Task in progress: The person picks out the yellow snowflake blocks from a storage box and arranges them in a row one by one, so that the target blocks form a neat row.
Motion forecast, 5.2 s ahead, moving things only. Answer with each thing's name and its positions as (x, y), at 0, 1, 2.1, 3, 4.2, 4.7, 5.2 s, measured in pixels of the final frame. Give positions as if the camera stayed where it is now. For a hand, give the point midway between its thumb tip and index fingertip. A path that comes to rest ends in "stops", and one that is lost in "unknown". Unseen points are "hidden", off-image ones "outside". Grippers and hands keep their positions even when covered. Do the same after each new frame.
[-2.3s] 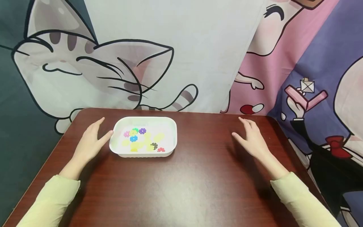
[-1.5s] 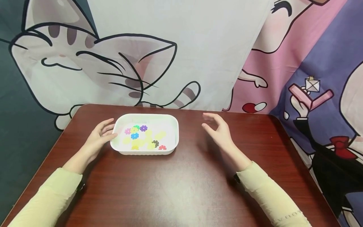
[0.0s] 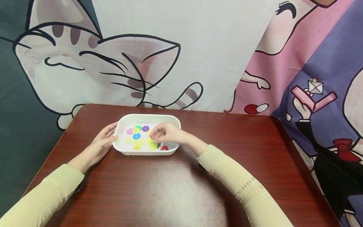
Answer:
yellow snowflake block: (153, 146) (153, 145) (157, 129) (189, 131) (191, 138) stops
right hand: (151, 140) (151, 147) (157, 127) (189, 129) (191, 136) (191, 133) (185, 121)

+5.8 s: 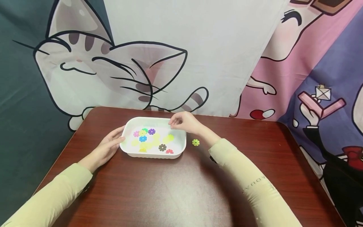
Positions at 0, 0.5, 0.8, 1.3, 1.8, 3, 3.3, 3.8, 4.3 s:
yellow snowflake block: (166, 140) (166, 140) (166, 140) (165, 140) (165, 139) (164, 136) (171, 131) (189, 128) (202, 133)
right hand: (170, 126) (163, 136) (164, 139) (164, 141) (164, 140) (163, 134) (170, 129) (188, 126) (201, 132)

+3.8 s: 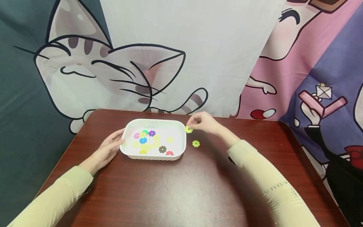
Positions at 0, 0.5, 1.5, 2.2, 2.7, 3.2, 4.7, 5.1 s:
yellow snowflake block: (189, 129) (202, 134) (204, 143) stops
right hand: (188, 127) (201, 133) (205, 141) (204, 142) (204, 143) (201, 136) (167, 138) (168, 140)

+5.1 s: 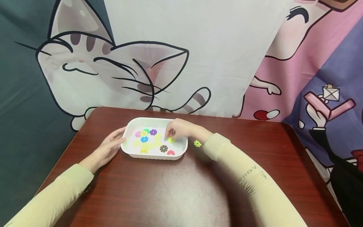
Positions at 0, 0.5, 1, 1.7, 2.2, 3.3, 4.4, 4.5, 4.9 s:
yellow snowflake block: (171, 140) (171, 140) (171, 139) (171, 141) (168, 140) (196, 129) (215, 143) stops
right hand: (169, 139) (169, 140) (170, 140) (169, 144) (167, 139) (197, 128) (215, 141) stops

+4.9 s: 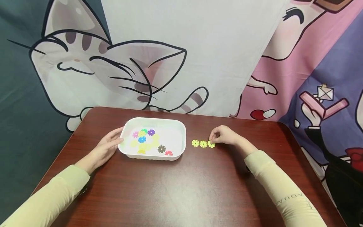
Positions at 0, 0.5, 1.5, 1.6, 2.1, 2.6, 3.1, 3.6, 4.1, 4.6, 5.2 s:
right hand: (211, 143) (210, 143) (204, 134) (203, 132) (192, 126) (180, 123) (167, 129) (157, 135) (153, 140) (153, 144) (153, 145)

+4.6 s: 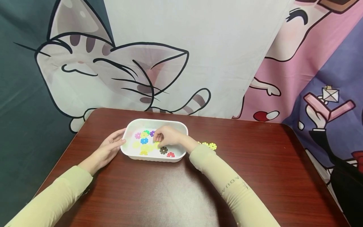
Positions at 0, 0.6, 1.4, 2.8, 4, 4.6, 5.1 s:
yellow snowflake block: (157, 145) (156, 145) (157, 143) (159, 131) (215, 127) (224, 139) (224, 145)
right hand: (155, 146) (155, 146) (155, 146) (157, 128) (214, 124) (225, 138) (224, 144)

